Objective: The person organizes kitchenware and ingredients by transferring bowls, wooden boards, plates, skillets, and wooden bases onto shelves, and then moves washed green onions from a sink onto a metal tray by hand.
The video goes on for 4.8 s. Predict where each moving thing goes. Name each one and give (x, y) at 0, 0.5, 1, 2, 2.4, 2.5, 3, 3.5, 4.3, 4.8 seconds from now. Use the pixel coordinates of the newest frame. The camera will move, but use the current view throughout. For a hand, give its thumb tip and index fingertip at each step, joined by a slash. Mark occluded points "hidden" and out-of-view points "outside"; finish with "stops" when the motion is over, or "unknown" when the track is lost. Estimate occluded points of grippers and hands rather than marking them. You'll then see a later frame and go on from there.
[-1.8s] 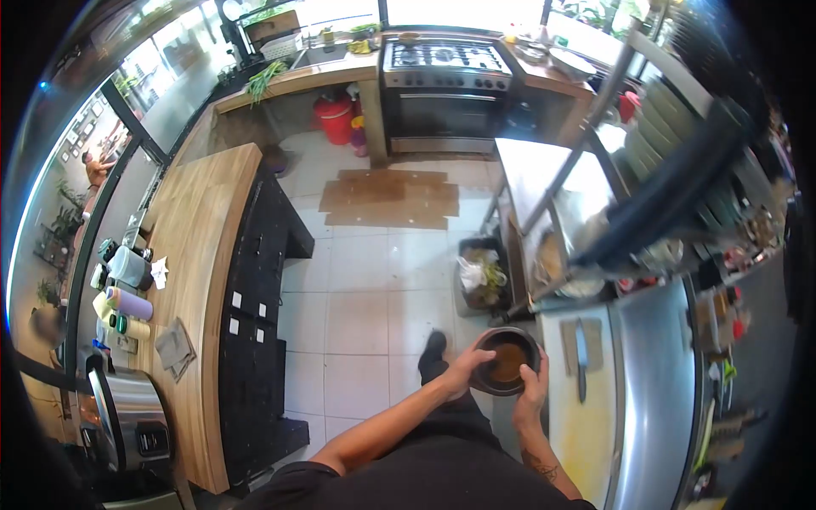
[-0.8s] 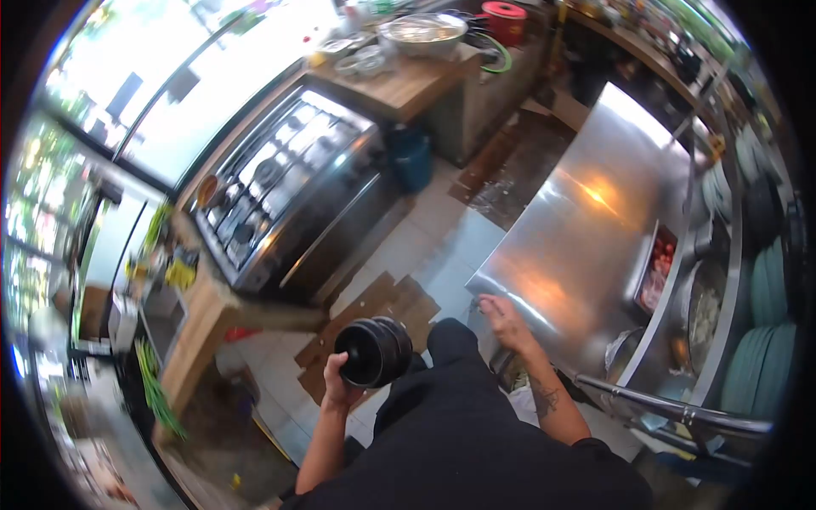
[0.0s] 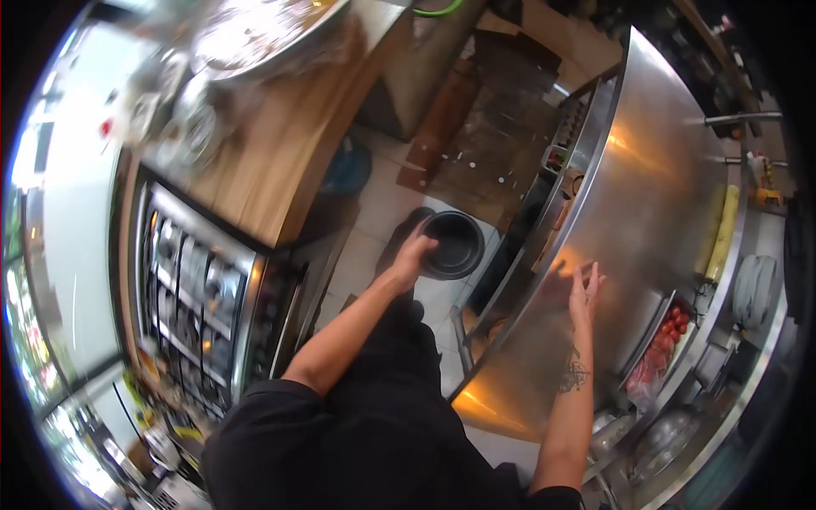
stack of black bowls: (450, 245) (566, 138) (594, 159) (601, 157) hidden hidden hidden hidden hidden hidden
left hand: (432, 240)/(439, 223) (562, 136)/(563, 128) (595, 157)/(588, 149) (571, 168)/(566, 161) (527, 191)/(522, 183) (477, 214)/(469, 208) (363, 366)/(360, 356) (458, 432)/(453, 423) (606, 480)/(601, 475) (677, 465)/(673, 464)
right hand: (579, 266)/(598, 262) (589, 216)/(609, 229) (588, 219)/(608, 231) (589, 219)/(609, 232) (593, 232)/(610, 243) (593, 262)/(600, 264) (427, 487)/(436, 474) (436, 479)/(437, 476) (572, 491)/(572, 487) (704, 475)/(705, 472)

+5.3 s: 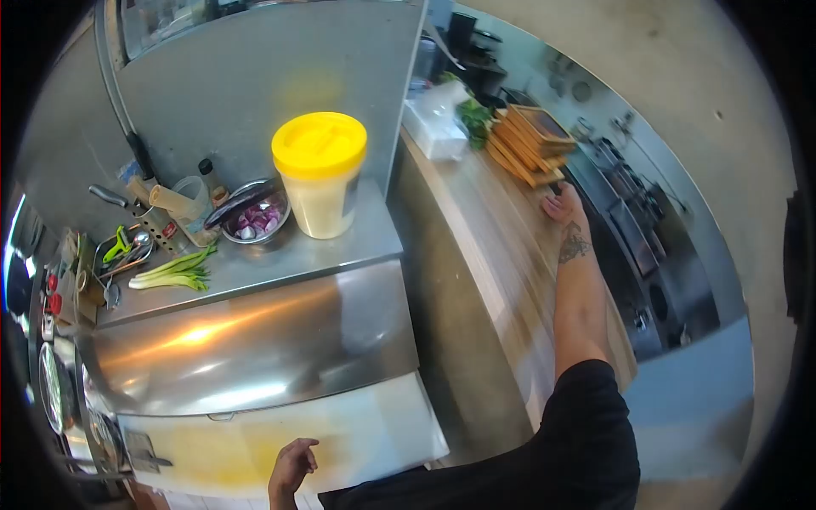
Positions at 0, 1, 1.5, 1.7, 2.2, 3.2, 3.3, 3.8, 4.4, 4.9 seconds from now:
square wooden plate with dark center: (541, 125) (547, 135) (549, 141) (550, 142) (547, 169) (378, 473) (309, 501) hidden hidden hidden
small rectangular wooden plate: hidden (543, 155) (541, 163) (540, 164) (539, 201) hidden hidden hidden hidden hidden
scorched rectangular wooden plates: (525, 154) (537, 165) (534, 174) (533, 174) (533, 213) (333, 465) (283, 497) hidden hidden hidden
large rectangular wooden board: (515, 167) (527, 179) (527, 187) (527, 191) (522, 229) (382, 495) outside hidden hidden hidden
left hand: (306, 442)/(318, 445) (312, 416)/(320, 418) (302, 439)/(308, 440) (324, 406)/(328, 408) (486, 199)/(456, 195) (304, 445)/(315, 408) (252, 480)/(262, 442) unknown
right hand: (558, 180)/(554, 192) (560, 183)/(553, 177) (562, 172)/(560, 167) (566, 179)/(559, 173) (574, 201)/(566, 197) (452, 455)/(435, 428) (374, 490)/(359, 464) unknown

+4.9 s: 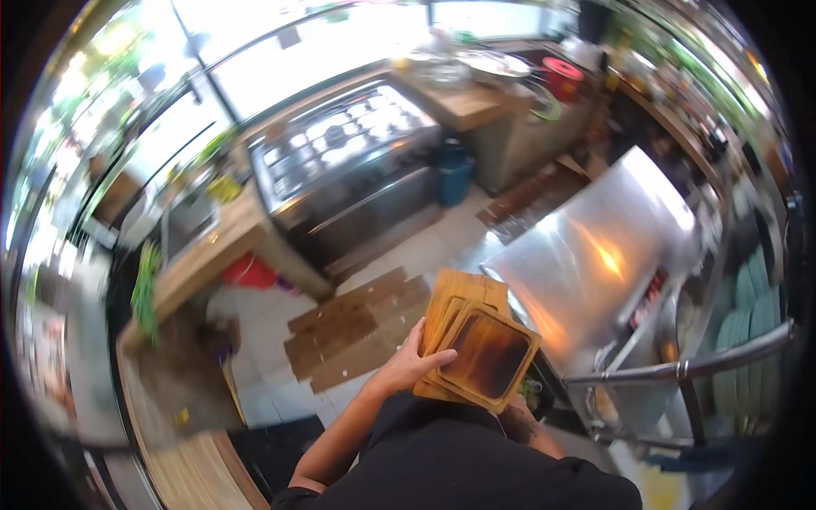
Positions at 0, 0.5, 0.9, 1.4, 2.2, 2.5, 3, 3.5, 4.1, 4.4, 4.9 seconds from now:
square wooden plate with dark center: (488, 356) (529, 262) (557, 245) (565, 191) (545, 192) (574, 197) (563, 239) (560, 244) (556, 250) stops
small rectangular wooden plate: hidden (541, 245) (565, 222) (589, 198) (580, 195) (581, 197) (573, 202) (577, 204) (559, 183) (593, 216) (590, 215)
scorched rectangular wooden plates: (446, 331) hidden hidden hidden (557, 247) stops
large rectangular wooden board: (467, 291) (535, 245) (576, 254) (561, 246) (537, 235) stops
left hand: (453, 352)/(432, 317) (512, 234)/(505, 223) (547, 218)/(541, 217) (564, 184)/(565, 188) (544, 187)/(544, 192) (574, 197)/(576, 201) (566, 236)/(565, 241) (562, 265)/(562, 261) (550, 179)/(552, 183) (590, 217)/(590, 210) (569, 187)/(577, 186)
right hand: (484, 341)/(471, 339) (537, 276)/(529, 277) (552, 264)/(545, 267) (552, 276)/(542, 296) (585, 197)/(599, 200) (586, 192)/(601, 203) (580, 192)/(594, 201) (572, 203)/(593, 189) (562, 197)/(573, 182) (558, 192)/(574, 183) (554, 228)/(551, 252)

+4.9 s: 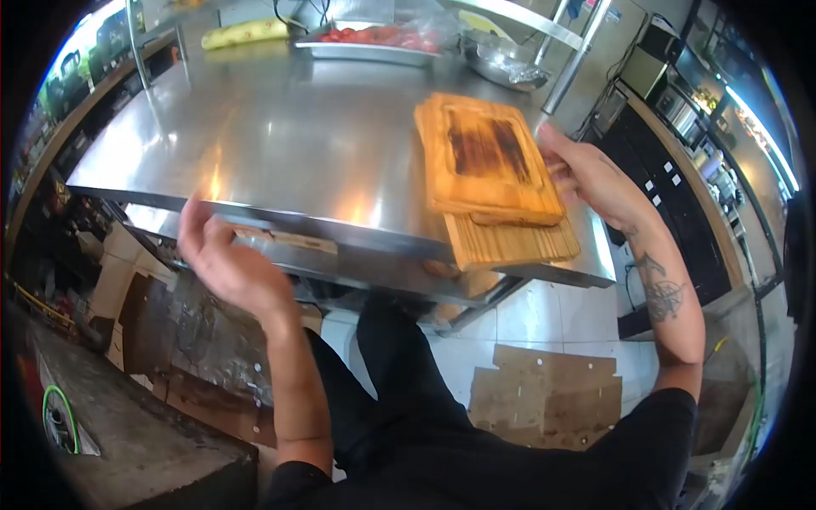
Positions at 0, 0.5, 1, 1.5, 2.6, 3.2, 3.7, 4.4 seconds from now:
scorched rectangular wooden plates: (487, 156) (501, 159) (514, 124) (251, 325) (251, 200) hidden hidden (229, 245)
large rectangular wooden board: (510, 238) (510, 238) (510, 238) (510, 238) (510, 238) (510, 238) (407, 216) (298, 280)
oval wooden plate: hidden hidden hidden hidden hidden hidden (469, 197) (492, 194)
left hand: (219, 217)/(204, 195) (501, 152)/(464, 146) (474, 248)/(360, 140) (240, 367)/(217, 347) (218, 188)/(223, 191) (225, 296)/(242, 291) (389, 318)/(385, 291) (268, 325)/(273, 316)
right hand: (547, 132)/(534, 153) (528, 133)/(504, 147) (543, 193)/(550, 135) (247, 345)/(241, 311) (251, 183)/(258, 178) (439, 399)/(394, 378) (427, 332)/(407, 308) (518, 262)/(520, 213)

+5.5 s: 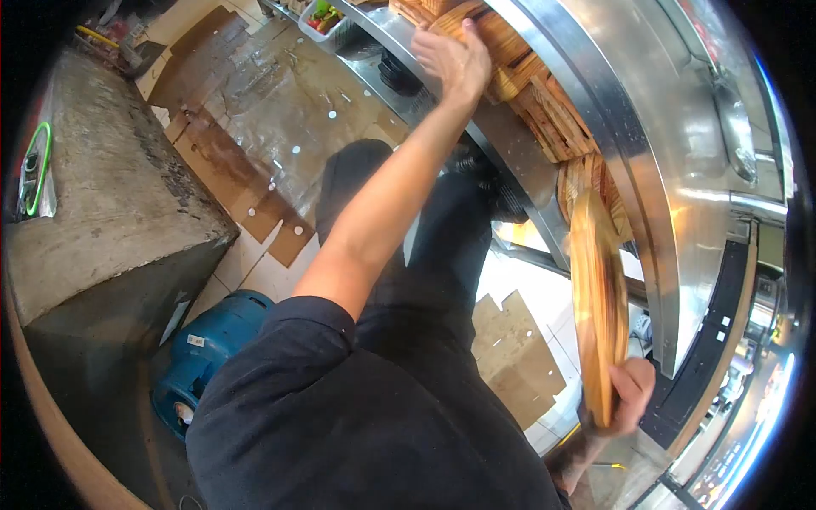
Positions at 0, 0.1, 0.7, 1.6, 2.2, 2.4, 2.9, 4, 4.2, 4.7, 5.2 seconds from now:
oval wooden plate: (597, 306) (594, 269) (595, 193) hidden hidden hidden hidden hidden hidden hidden hidden
left hand: (474, 25)/(427, 21) (488, 31)/(429, 34) (484, 73)/(439, 45) (416, 277)/(399, 230) (420, 377)/(395, 355) (543, 400)/(527, 384) (650, 395)/(643, 391) (645, 411)/(636, 406) (659, 408)/(649, 406) (542, 468)/(533, 469) (647, 392)/(639, 395)
right hand: (590, 377)/(610, 369) (587, 337)/(597, 324) (599, 220)/(620, 207) (508, 428)/(508, 420) (612, 455)/(603, 444) (613, 469)/(606, 462) (623, 463)/(615, 460) (605, 477)/(600, 476) (605, 468)/(602, 467) (657, 430)/(651, 432) (645, 470)/(640, 467)

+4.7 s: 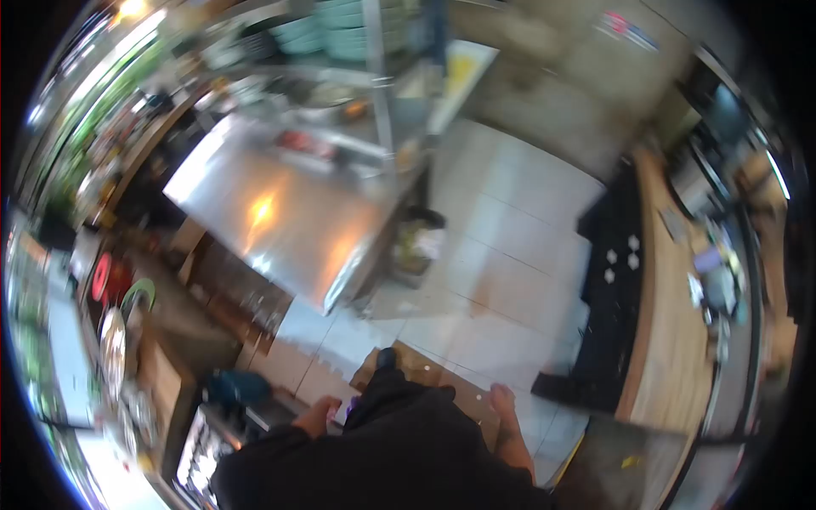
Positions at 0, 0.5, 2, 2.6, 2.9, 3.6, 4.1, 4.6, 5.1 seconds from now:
left hand: (344, 409)/(344, 413) (375, 339)/(372, 343) outside outside outside unknown
right hand: (493, 386)/(490, 391) (484, 427)/(481, 426) outside outside outside unknown

